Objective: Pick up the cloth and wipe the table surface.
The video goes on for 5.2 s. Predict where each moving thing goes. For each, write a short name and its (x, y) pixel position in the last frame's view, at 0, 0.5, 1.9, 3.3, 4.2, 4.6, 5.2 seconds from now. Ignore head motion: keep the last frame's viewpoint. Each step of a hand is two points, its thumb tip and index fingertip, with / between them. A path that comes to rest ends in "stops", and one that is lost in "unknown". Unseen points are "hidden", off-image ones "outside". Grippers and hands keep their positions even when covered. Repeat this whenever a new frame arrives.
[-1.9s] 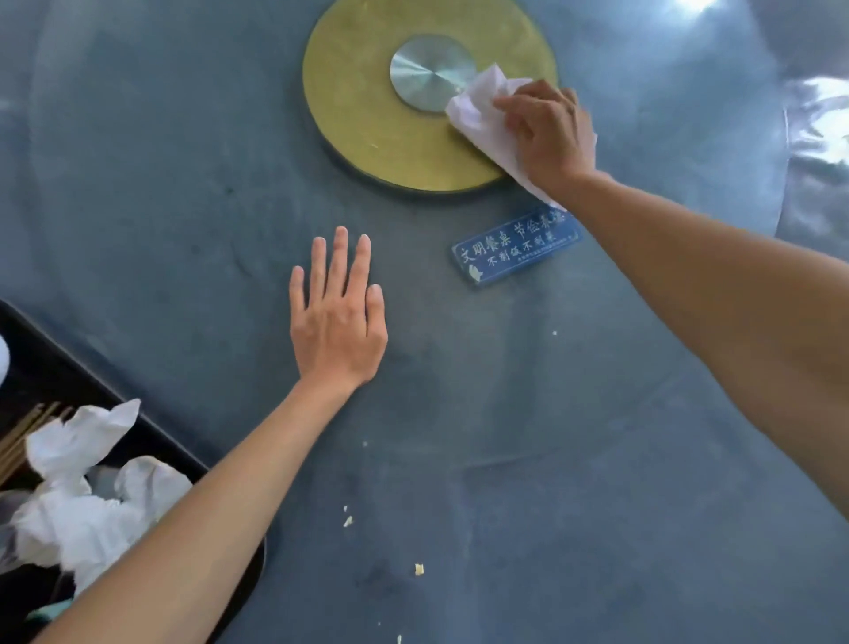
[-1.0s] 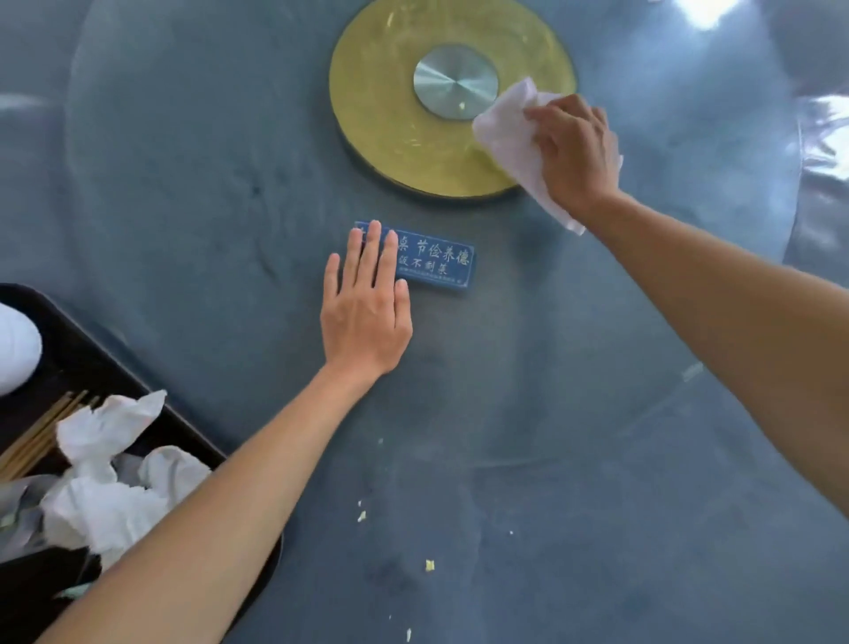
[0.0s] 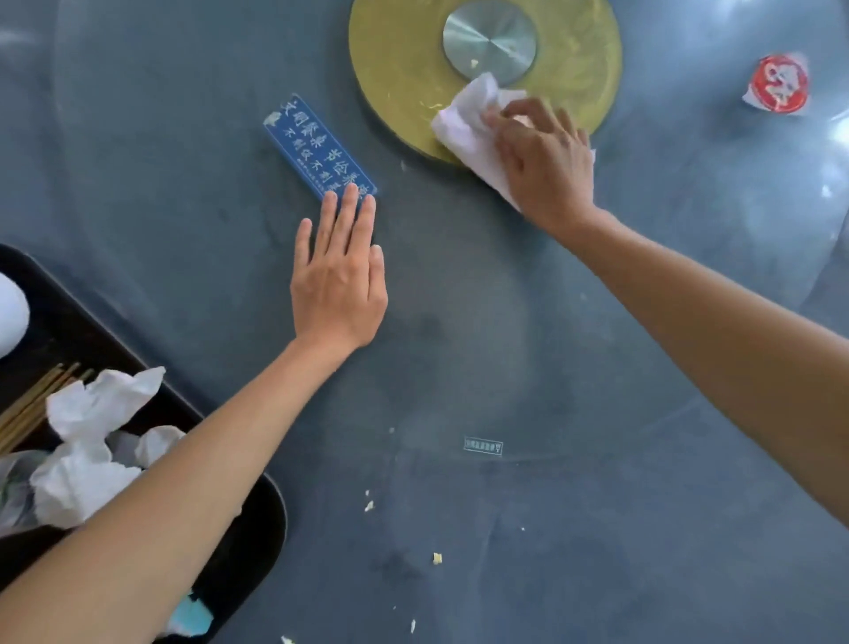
white cloth: (488, 133) (418, 309) (372, 420) (441, 249) (580, 523) (571, 533) (493, 490)
glass turntable with yellow center: (488, 43) (488, 42) (488, 55) (489, 42) (488, 70) stops
left hand: (367, 248)/(359, 197) (349, 256)/(338, 205) (318, 224)/(324, 174) (342, 287)/(336, 238) (355, 445)/(358, 377) (325, 424)/(350, 367) (326, 403)/(345, 352)
right hand: (507, 139)/(482, 113) (464, 308)/(422, 286) (407, 398)/(360, 393) (467, 256)/(440, 224) (592, 537)/(583, 485) (554, 540)/(564, 484) (450, 495)/(489, 443)

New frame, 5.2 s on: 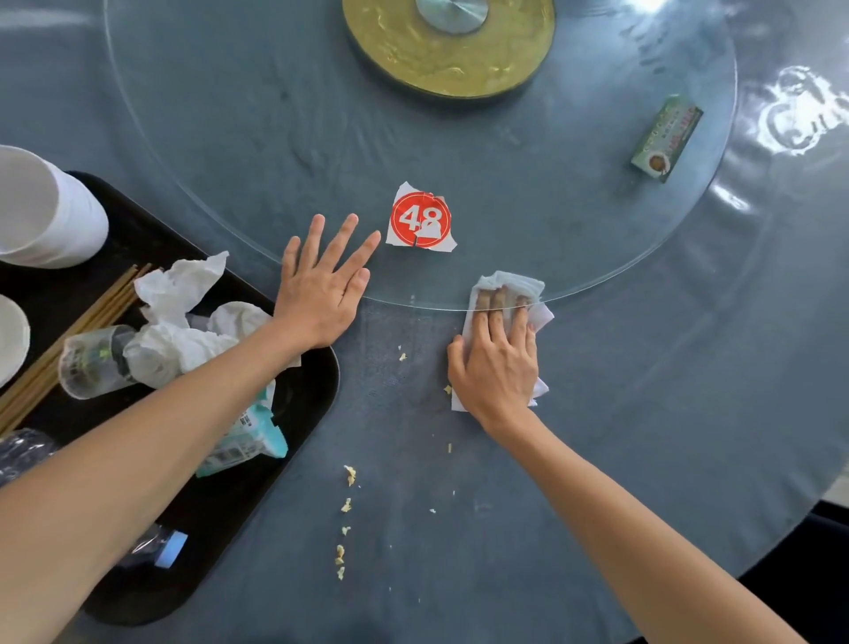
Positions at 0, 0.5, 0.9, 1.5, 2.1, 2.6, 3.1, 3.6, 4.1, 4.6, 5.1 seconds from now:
white cloth: (499, 332) (442, 339) (394, 391) (405, 420) (381, 454) (430, 418) (427, 497) (396, 449) (412, 447) stops
left hand: (360, 268)/(370, 229) (362, 269)/(369, 229) (368, 297)/(371, 256) (377, 508)/(385, 469) (310, 520)/(340, 503) (369, 502)/(398, 487) (350, 546)/(383, 542) (343, 545)/(359, 514) outside outside outside
right hand: (465, 340)/(490, 299) (412, 353)/(416, 309) (405, 450)/(355, 428) (436, 449)/(427, 445) (409, 515)/(382, 497) (465, 476)/(448, 466) (446, 554)/(431, 542) (424, 508)/(406, 487) outside outside (405, 620)/(392, 592)

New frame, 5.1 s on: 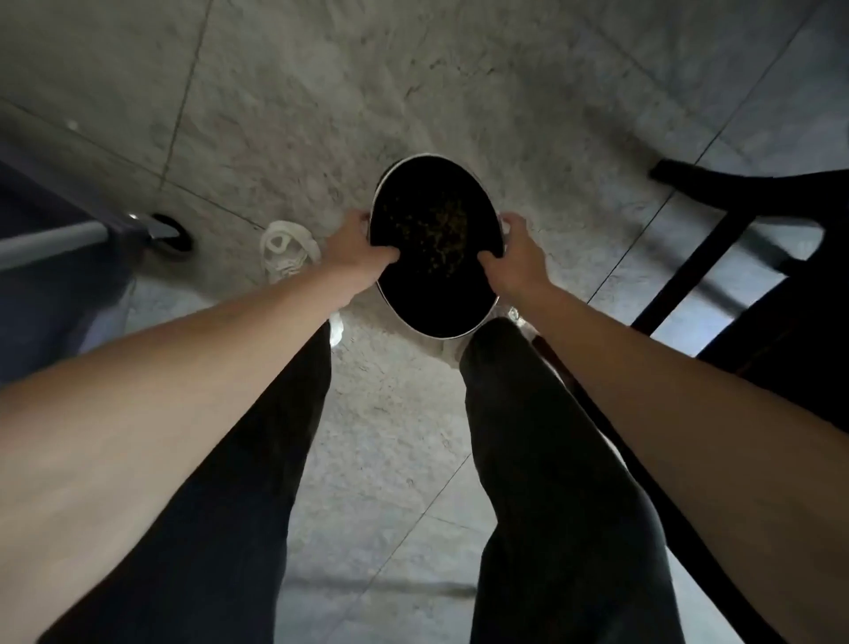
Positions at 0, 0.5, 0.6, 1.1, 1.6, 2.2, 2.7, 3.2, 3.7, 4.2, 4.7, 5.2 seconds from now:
small black trash bin with metal rim: (436, 246) (434, 245) (430, 252) (494, 329) outside outside outside outside outside hidden hidden outside
left hand: (396, 249)/(375, 221) (371, 259)/(366, 239) (364, 266)/(355, 242) (347, 432)/(375, 435) unknown
right hand: (487, 255)/(503, 218) (505, 258)/(499, 227) (508, 269)/(501, 235) (712, 427)/(703, 315) unknown

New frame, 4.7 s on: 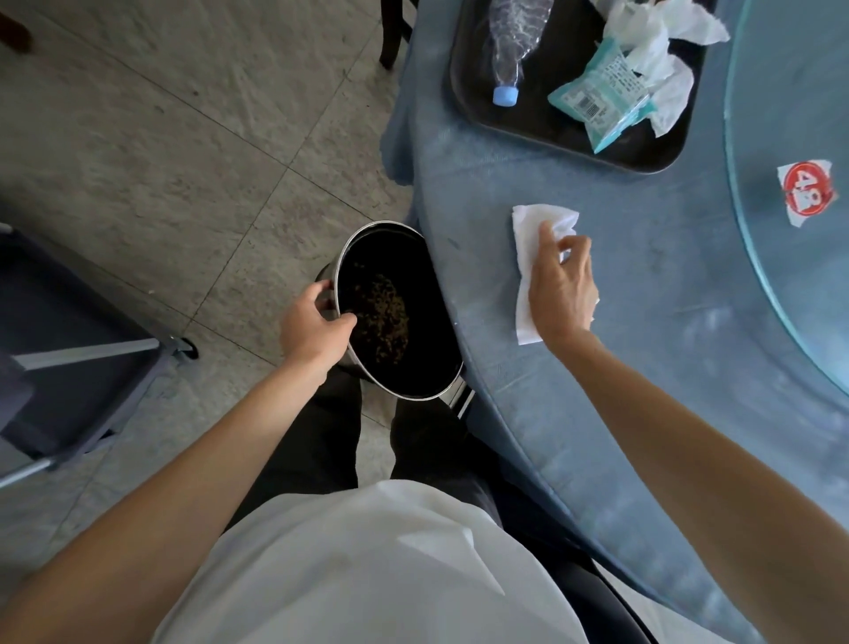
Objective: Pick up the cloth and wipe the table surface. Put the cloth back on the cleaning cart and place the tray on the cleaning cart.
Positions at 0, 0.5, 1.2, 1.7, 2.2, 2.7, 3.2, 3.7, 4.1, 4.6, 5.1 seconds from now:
white cloth: (541, 263) (413, 305) (500, 285) (478, 289) (361, 308) (371, 315) (369, 317) (344, 321) (304, 316) (120, 301) outside
small black trash bin with metal rim: (395, 312) (376, 321) (401, 318) (386, 330) (314, 325) (327, 314) (327, 321) (305, 315) stops
left hand: (349, 319)/(338, 284) (345, 324)/(327, 291) (358, 326)/(344, 294) (341, 340)/(324, 310) (278, 337)/(267, 321) (303, 322)/(297, 320) (305, 330)/(301, 325) (309, 304)/(314, 314) (297, 294)/(302, 292) (78, 280)/(99, 265) outside
right hand: (541, 245)/(549, 229) (434, 307)/(418, 263) (515, 285)/(511, 247) (491, 286)/(488, 250) (366, 294)/(374, 272) (373, 300)/(378, 288) (368, 305)/(371, 294) (343, 308)/(347, 296) (295, 306)/(320, 273) (111, 283)/(130, 266) outside

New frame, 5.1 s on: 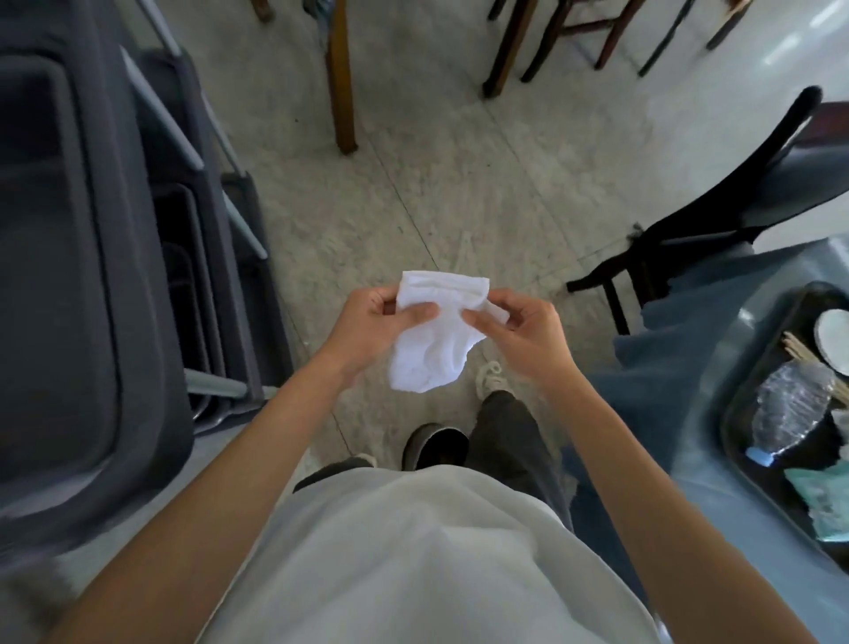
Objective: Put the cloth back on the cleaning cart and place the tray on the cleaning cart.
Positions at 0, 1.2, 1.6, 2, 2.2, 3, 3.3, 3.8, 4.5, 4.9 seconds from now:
white cloth: (438, 327) outside outside outside outside outside stops
left hand: (434, 308)/(433, 300) outside outside outside outside outside outside outside outside outside
right hand: (467, 313)/(467, 304) outside outside outside outside outside outside outside outside outside

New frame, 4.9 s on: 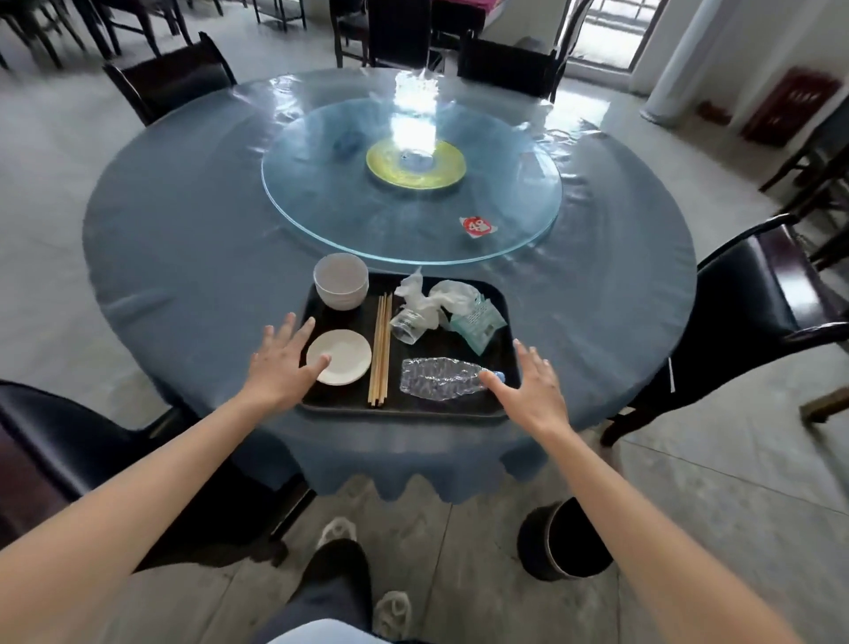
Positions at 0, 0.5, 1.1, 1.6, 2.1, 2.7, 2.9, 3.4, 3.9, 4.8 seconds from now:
black serving tray with dishes and trash: (406, 345) (402, 341) (402, 344) (428, 336) (531, 373) (777, 626) outside outside outside outside
left hand: (326, 355)/(309, 318) (311, 328)/(296, 318) (305, 334)/(307, 320) (332, 307)/(334, 295) (432, 303)/(441, 286) (644, 424)/(667, 419) (776, 512)/(809, 512) outside outside outside
right hand: (483, 371)/(518, 339) (496, 342)/(515, 329) (507, 341)/(513, 332) (546, 346)/(553, 335) (688, 443)/(707, 433) outside outside unknown

